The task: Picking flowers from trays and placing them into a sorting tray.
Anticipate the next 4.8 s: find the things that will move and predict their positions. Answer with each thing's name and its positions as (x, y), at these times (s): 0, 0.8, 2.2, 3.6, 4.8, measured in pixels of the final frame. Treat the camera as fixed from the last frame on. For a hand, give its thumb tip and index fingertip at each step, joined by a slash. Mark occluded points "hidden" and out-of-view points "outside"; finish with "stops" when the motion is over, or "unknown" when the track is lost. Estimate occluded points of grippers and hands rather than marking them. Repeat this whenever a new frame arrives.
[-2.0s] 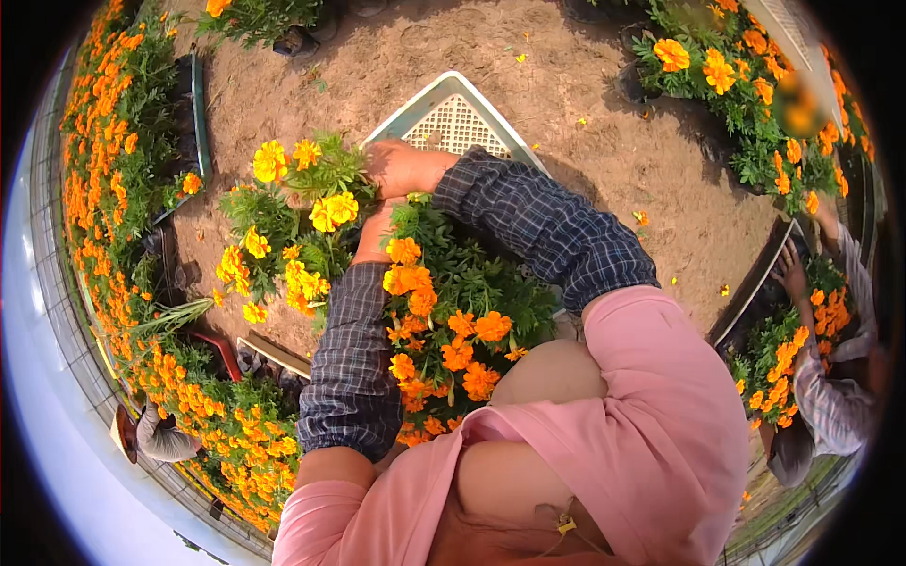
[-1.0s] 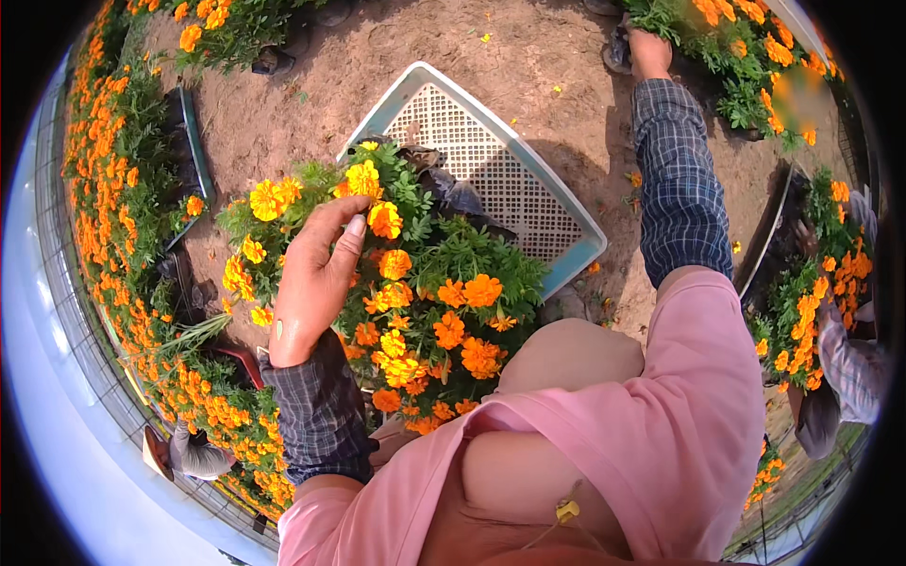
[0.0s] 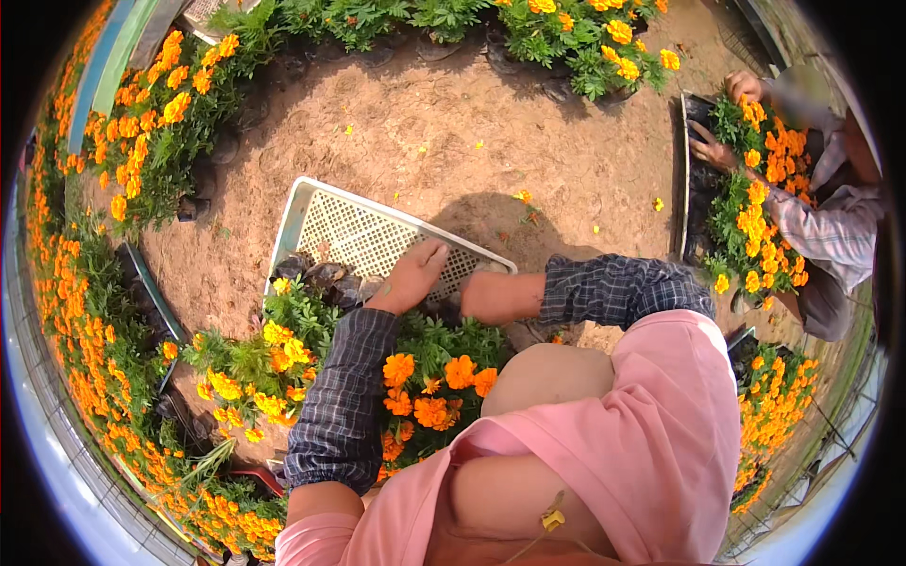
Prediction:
bunch of bagged orange marigolds: (456, 347) (424, 382) stops
orange marigold plant in black bag: (602, 74) (620, 88) (485, 294) stops
small orange marigold plant in black bag: (648, 71) (648, 71) (638, 66) (420, 304) (420, 304)
left hand: (442, 254)/(445, 251) (431, 312)/(425, 302) (445, 271)/(446, 246) (401, 236)/(425, 230) (400, 244)/(419, 233)
right hand: (485, 302)/(483, 297) (584, 75)/(597, 73) (623, 70)/(627, 77) outside (505, 48)/(507, 52)

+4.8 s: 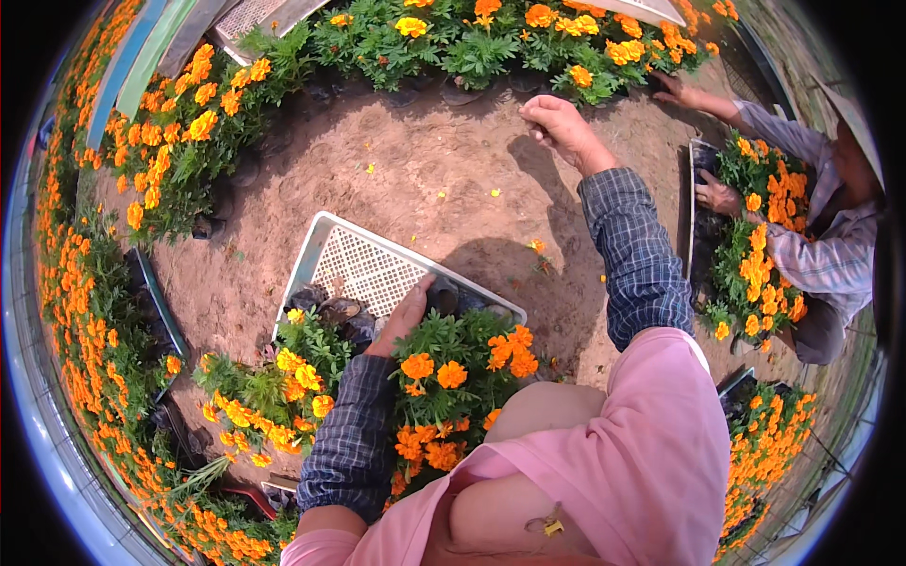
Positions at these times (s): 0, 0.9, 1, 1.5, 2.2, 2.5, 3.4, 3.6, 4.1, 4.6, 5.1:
leafy bunch of bagged orange marigolds: hidden (625, 59) (625, 59) (625, 59) (582, 100) (431, 228) (416, 311) stops
two-bloom marigold plant in black bag: hidden hidden hidden hidden hidden hidden (430, 89) (371, 156) (325, 335) stops
left hand: (419, 287)/(436, 277) (420, 288)/(436, 277) (420, 288)/(437, 277) (417, 293)/(429, 279) (420, 283)/(434, 276) (318, 264)/(349, 254) (408, 280)/(413, 259) (344, 263)/(375, 254) (366, 258)/(382, 244) (369, 267)/(378, 247) (374, 263)/(382, 244)
right hand: (529, 103)/(531, 107) (614, 92)/(617, 86) (615, 82)/(621, 72) (621, 86)/(623, 88) (544, 93)/(543, 86) (432, 252)/(418, 233) (454, 100)/(453, 84) (399, 171)/(393, 154) (390, 120)/(385, 96) (367, 45)/(366, 53) (348, 39)/(352, 37)

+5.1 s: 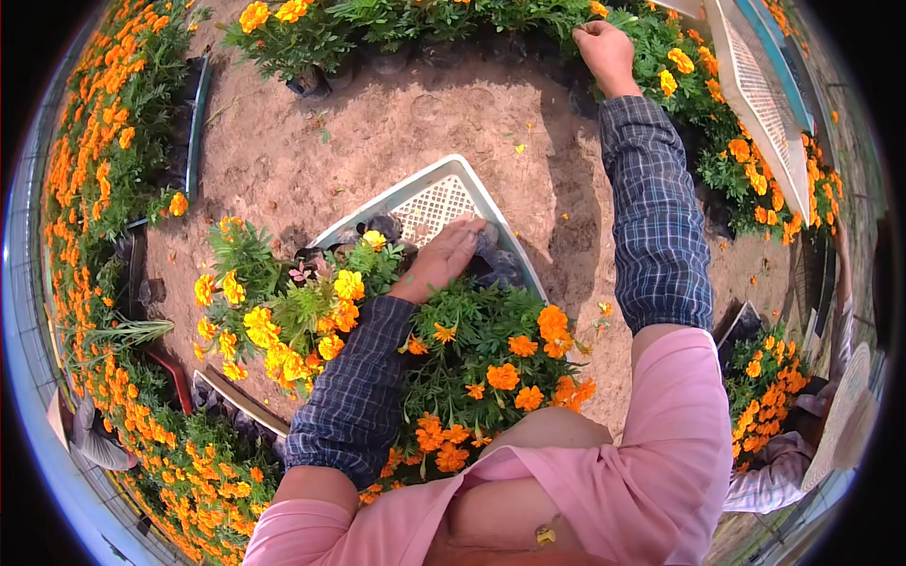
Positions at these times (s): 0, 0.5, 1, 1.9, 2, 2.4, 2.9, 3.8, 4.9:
white and teal perforated tray: (430, 260) (430, 260) (430, 260) (430, 260) (430, 260) (430, 260) (430, 260) (431, 280) (613, 369)
yellow-bloom marigold plant in black bag: (648, 74) (631, 81) (488, 153) (361, 259) (361, 259) (361, 259) hidden hidden hidden
bunch of bagged golden marigolds: hidden hidden hidden (668, 161) (648, 153) (487, 189) (413, 243) (458, 193) (677, 305)
left hand: (475, 240)/(482, 223) (485, 250)/(490, 230) (379, 191)/(404, 185) (438, 196)/(440, 185) (427, 198)/(427, 184) (453, 240)/(447, 223) (419, 296)/(420, 269) (316, 337)/(322, 335) (586, 311)/(569, 307)
right hand: (577, 28)/(578, 28) (593, 116)/(612, 91) (471, 162)/(472, 150) (666, 168)/(670, 166) (646, 161)/(651, 159) (475, 186)/(464, 168) (428, 234)/(415, 222) (542, 220)/(542, 209) (650, 325)/(640, 328)

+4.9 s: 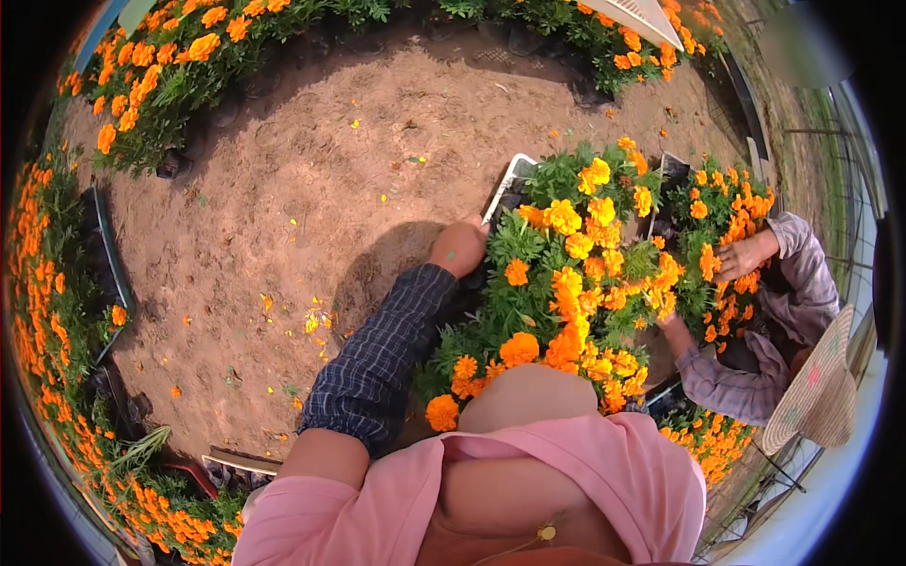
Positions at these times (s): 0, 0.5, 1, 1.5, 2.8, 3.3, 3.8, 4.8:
white and teal perforated tray: (559, 276) (528, 296) (500, 302) (506, 295) (546, 383) hidden hidden hidden
bunch of bagged golden marigolds: (580, 184) (540, 182) (535, 182) (547, 153) hidden hidden hidden hidden
left hand: (491, 232)/(475, 236) (439, 234)/(420, 215) (415, 240)/(410, 226) (415, 209)/(416, 220) (407, 144)/(392, 130) (174, 254)/(171, 257) (164, 242)/(162, 245) (146, 251)/(145, 258)
right hand: (562, 215)/(557, 224) (585, 294)/(577, 302) (603, 483)/(591, 487) (544, 556)/(535, 554) (616, 463)/(611, 462) (734, 286)/(735, 284) (125, 160)/(121, 155) (148, 9)/(148, 10)

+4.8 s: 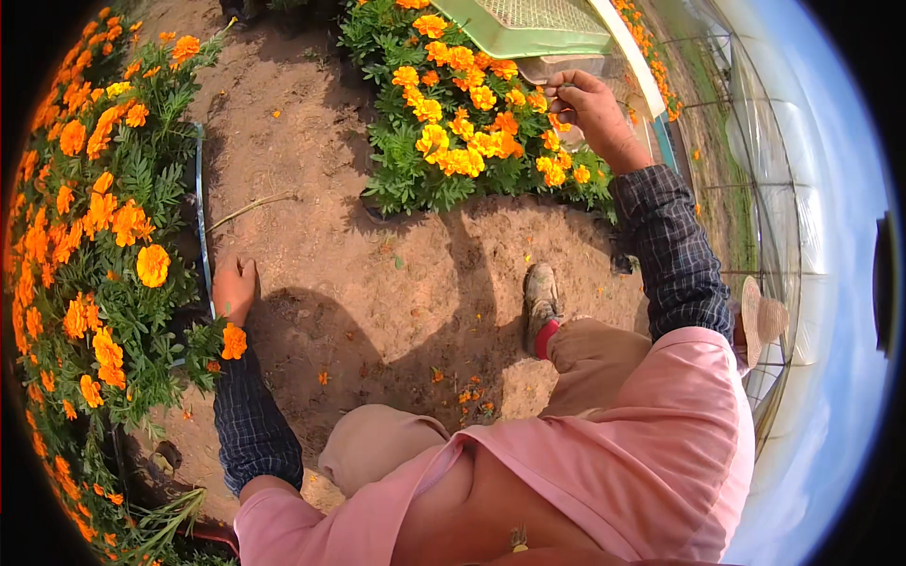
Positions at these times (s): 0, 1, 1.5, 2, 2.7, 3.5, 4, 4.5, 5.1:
left hand: (249, 262)/(239, 269) (347, 281)/(323, 272) (350, 273)/(326, 272) (353, 271)/(326, 271) (352, 270)/(321, 273) stops
right hand: (559, 88)/(552, 84) (507, 159)/(504, 154) (460, 93)/(454, 88) (437, 97)/(439, 87) (514, 96)/(503, 101) (619, 120)/(607, 115) (558, 187)/(556, 184) (551, 153)/(538, 148) (484, 149)/(477, 143)

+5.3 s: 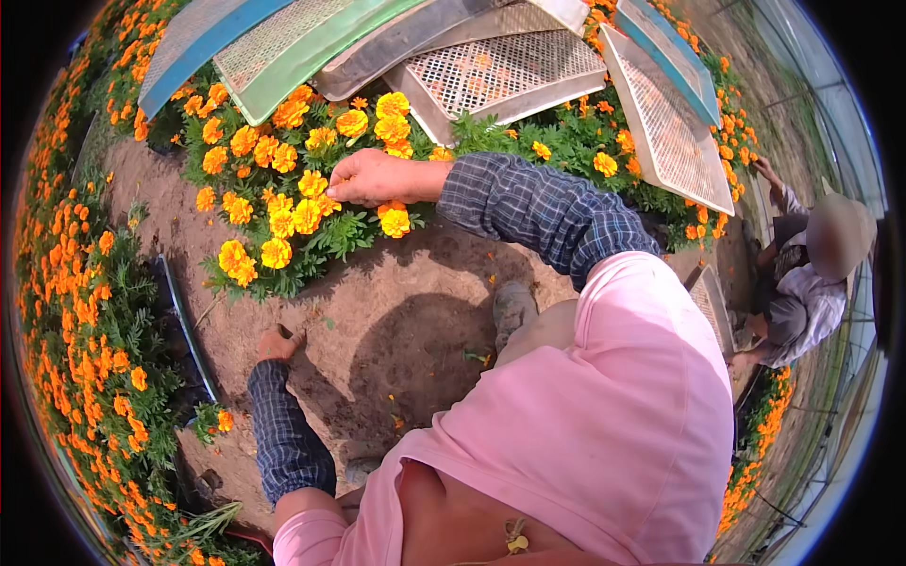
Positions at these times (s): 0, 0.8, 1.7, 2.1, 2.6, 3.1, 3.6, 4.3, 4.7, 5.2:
green mesh tray: (304, 42) (304, 42) (304, 42) (304, 42) outside hidden hidden (46, 285) (58, 272) (46, 375)
beige lattice tray: (503, 76) (503, 76) (503, 76) (499, 77) (554, 78) (645, 51) outside outside stops
dusty grey perforated tray: (403, 37) (403, 37) (403, 37) (403, 37) (403, 37) (403, 37) (403, 37) (403, 37) (365, 5) (243, 38)
left hand: (304, 334)/(285, 340) (301, 333)/(284, 337) (286, 327)/(276, 334) (187, 143)/(194, 149) (222, 42)/(223, 61) unknown
right hand: (336, 189)/(341, 193) (518, 134)/(528, 124) (541, 86)/(529, 97) (531, 84)/(519, 93) (632, 81)/(617, 69) (758, 99)/(741, 72) (795, 80)/(780, 53) outside (408, 45)/(376, 70) (178, 150)/(169, 151)

